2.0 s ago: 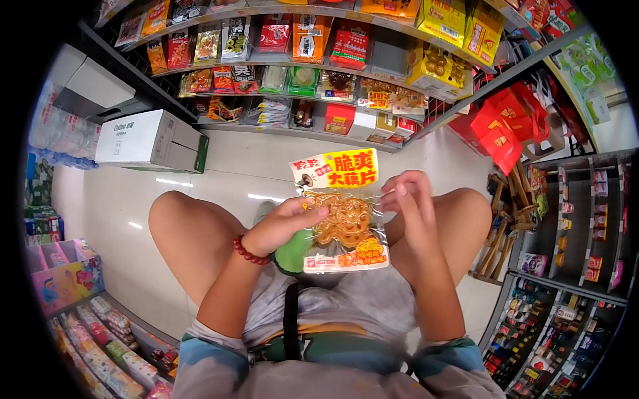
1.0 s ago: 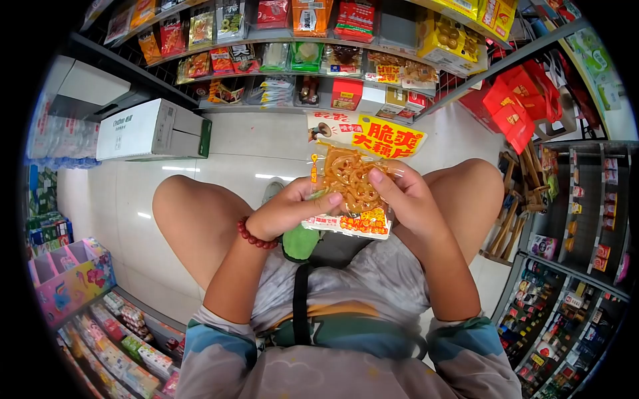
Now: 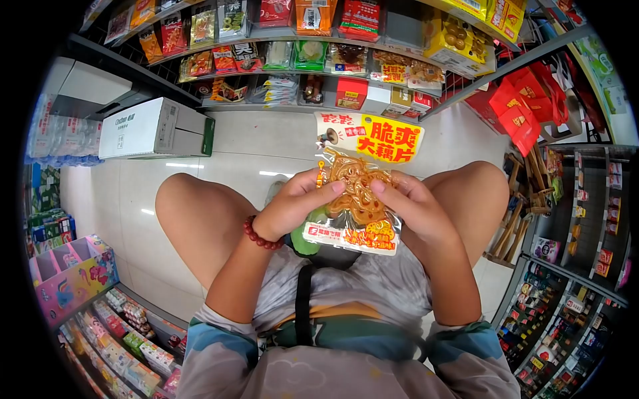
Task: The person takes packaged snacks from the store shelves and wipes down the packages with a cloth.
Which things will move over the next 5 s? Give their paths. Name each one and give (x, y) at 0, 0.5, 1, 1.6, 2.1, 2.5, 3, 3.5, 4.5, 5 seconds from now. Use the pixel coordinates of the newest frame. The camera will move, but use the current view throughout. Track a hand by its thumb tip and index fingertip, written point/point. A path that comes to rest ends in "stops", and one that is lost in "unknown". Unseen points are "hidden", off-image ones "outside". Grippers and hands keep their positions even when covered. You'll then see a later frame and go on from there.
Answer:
clear packet of lotus root slices with yellow and white label: (359, 185) (354, 201) (352, 202) (367, 210) (397, 219) (388, 216) (388, 208) (379, 194) (371, 169) (368, 170)
green cloth with black trim: (306, 234) (302, 242) (312, 244) (330, 253) (352, 261) (337, 256) (335, 251) (317, 238) (315, 237) (308, 237)
left hand: (336, 182)/(351, 176) (350, 206)/(361, 191) (346, 206)/(357, 192) (363, 212)/(371, 194) (393, 219)/(397, 208) (383, 214)/(385, 202) (386, 216)/(394, 207) (368, 194)/(379, 187) (358, 189)/(362, 204) (355, 188)/(355, 205)
right hand: (370, 185)/(356, 178) (365, 193)/(349, 191) (356, 187)/(346, 203) (393, 177)/(367, 214) (425, 198)/(398, 224) (405, 228)/(388, 217) (398, 209)/(381, 203) (389, 198)/(372, 195) (384, 197)/(372, 189) (385, 199)/(374, 188)

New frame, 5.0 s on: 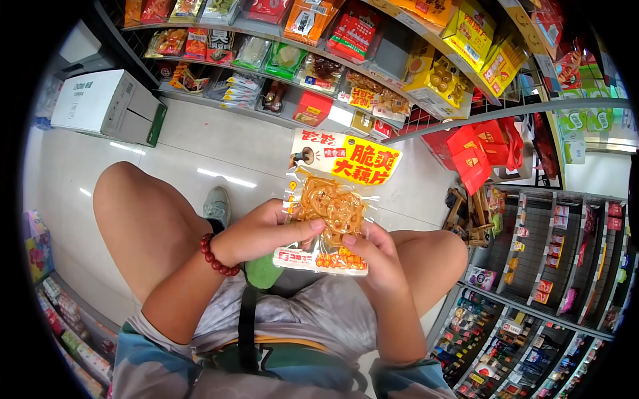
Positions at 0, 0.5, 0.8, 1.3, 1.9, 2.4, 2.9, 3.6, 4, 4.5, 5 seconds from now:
clear packet of lotus root slices with yellow and white label: (332, 203) (328, 216) (320, 196) (306, 155) (255, 136) (282, 143) (347, 156) (351, 148) (353, 148) (354, 149) (349, 151)
green cloth with black trim: (263, 270) (266, 260) (271, 252) (282, 230) (355, 252) (335, 294) (325, 258) (346, 260) (341, 264) (342, 265) (337, 268)
left hand: (319, 223)/(315, 240) (316, 207)/(327, 203) (304, 186)/(315, 182) (285, 154)/(315, 151) (253, 148)/(259, 125) (270, 148)/(278, 139) (291, 157)/(295, 148) (308, 163)/(306, 134) (309, 160)/(314, 145) (304, 158)/(310, 144) (296, 158)/(306, 148)
right hand: (347, 236)/(334, 222) (349, 245)/(336, 232) (378, 217)/(351, 224) (293, 242)/(307, 210) (388, 230)/(373, 219) (338, 231)/(316, 240) (353, 206)/(334, 196) (364, 197)/(350, 191) (352, 204)/(345, 191) (354, 201)/(347, 195) (348, 208)/(341, 196)

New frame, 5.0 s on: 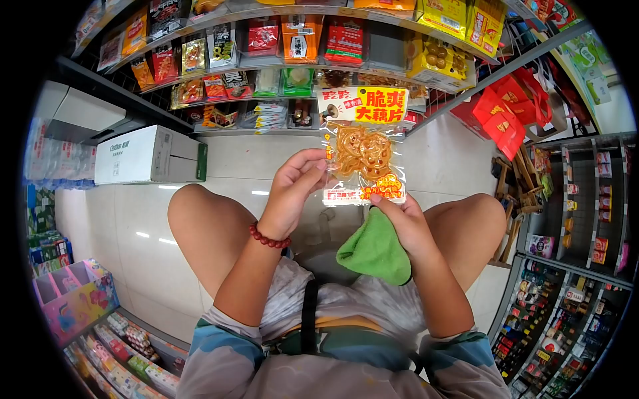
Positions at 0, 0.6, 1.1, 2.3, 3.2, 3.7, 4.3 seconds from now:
clear packet of lotus root slices with yellow and white label: (363, 149) (357, 154) (368, 168) (321, 180) (318, 159) (303, 167) (293, 159)
green cloth with black trim: (374, 250) (371, 256) (375, 254) (353, 262) (401, 172) (332, 168) (320, 168)
left hand: (320, 165)/(328, 154) (313, 173)/(321, 161) (318, 186)/(325, 171) (316, 168)/(342, 152) (319, 165)/(321, 147) (311, 176)/(316, 159) (298, 165)/(306, 149)
right hand: (373, 196)/(367, 188) (371, 203)/(362, 192) (379, 195)/(374, 190) (342, 242)/(346, 194) (416, 157)/(409, 148) (327, 179)/(330, 144) (314, 173)/(322, 139)

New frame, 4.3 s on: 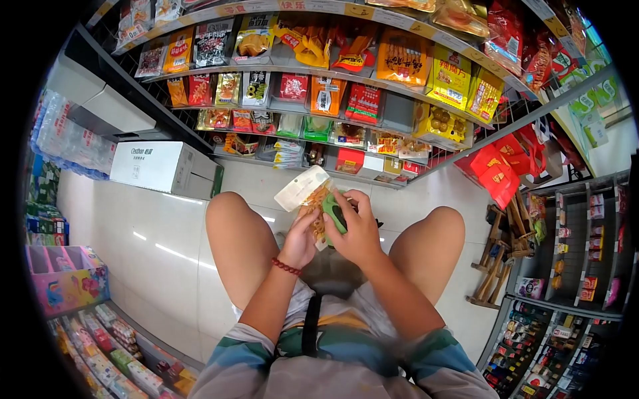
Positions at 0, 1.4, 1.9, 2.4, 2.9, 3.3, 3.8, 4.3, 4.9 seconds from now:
left hand: (315, 209)/(322, 195) (316, 209)/(321, 193) (319, 213)/(322, 196) (334, 224)/(325, 198) stops
right hand: (328, 218)/(338, 191) (327, 212)/(339, 183) (329, 211)/(338, 185) (346, 200)/(352, 184) (347, 204)/(354, 186) (345, 206)/(355, 187) (346, 205)/(353, 189) (344, 198)/(351, 197) (342, 198)/(349, 199)

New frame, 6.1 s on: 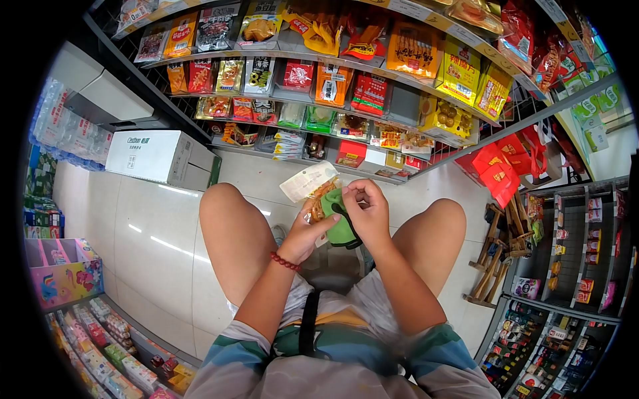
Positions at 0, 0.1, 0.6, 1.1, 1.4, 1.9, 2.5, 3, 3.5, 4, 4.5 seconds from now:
clear packet of lotus root slices with yellow and white label: (316, 196) (316, 195) (315, 195) (312, 196) (309, 196) (303, 196) (314, 192) (306, 194) (308, 195) (313, 199) (308, 196)
green cloth with black trim: (339, 216) (339, 216) (338, 215) (335, 213) (330, 209) (320, 206) (317, 206) (312, 215) (338, 205) (351, 206) (313, 221)
left hand: (337, 218)/(330, 190) (337, 218)/(331, 190) (336, 214)/(330, 188) (331, 211)/(326, 189) (325, 209)/(323, 188) (284, 190)/(315, 181) (290, 191)/(327, 187) (277, 190)/(315, 181) (290, 188)/(317, 176) (297, 193)/(323, 182) (294, 197)/(323, 190)
right hand: (344, 192)/(348, 191) (344, 192)/(348, 191) (342, 193)/(346, 192) (339, 195)/(342, 194) (329, 203)/(336, 191) (324, 223)/(324, 199) (320, 224)/(317, 203) (319, 236)/(312, 217) (340, 218)/(342, 201) (352, 207)/(358, 190) (318, 242)/(313, 220)

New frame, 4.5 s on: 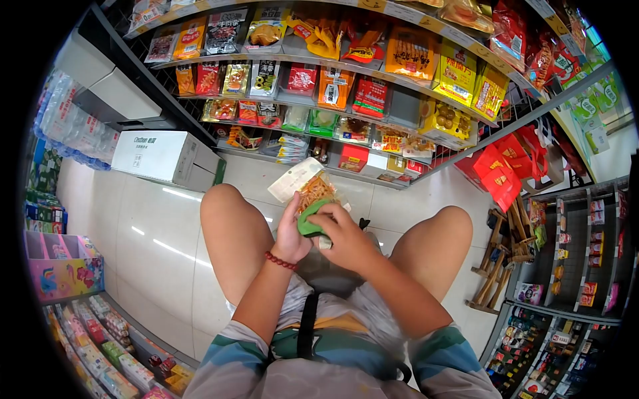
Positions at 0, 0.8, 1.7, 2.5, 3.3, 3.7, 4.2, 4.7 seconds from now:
clear packet of lotus root slices with yellow and white label: (310, 194) (321, 203) (323, 203) (314, 204) (334, 212) (347, 211) (341, 220) (329, 213)
green cloth with black trim: (313, 217) (348, 209) (319, 217) (340, 213) (327, 224) (335, 212) (365, 207) (354, 208)
left hand: (295, 194)/(324, 189) (310, 198)/(333, 192) (294, 197)/(337, 194) (286, 195)/(325, 187) (342, 244)/(351, 222) (343, 246)/(353, 224) (339, 246)/(352, 222) (336, 241)/(342, 211)
right hand: (319, 239)/(314, 216) (348, 210)/(356, 191) (322, 239)/(316, 217) (336, 232)/(342, 210) (332, 242)/(327, 222) (334, 230)/(336, 209) (363, 203)/(371, 186) (353, 212)/(359, 193)

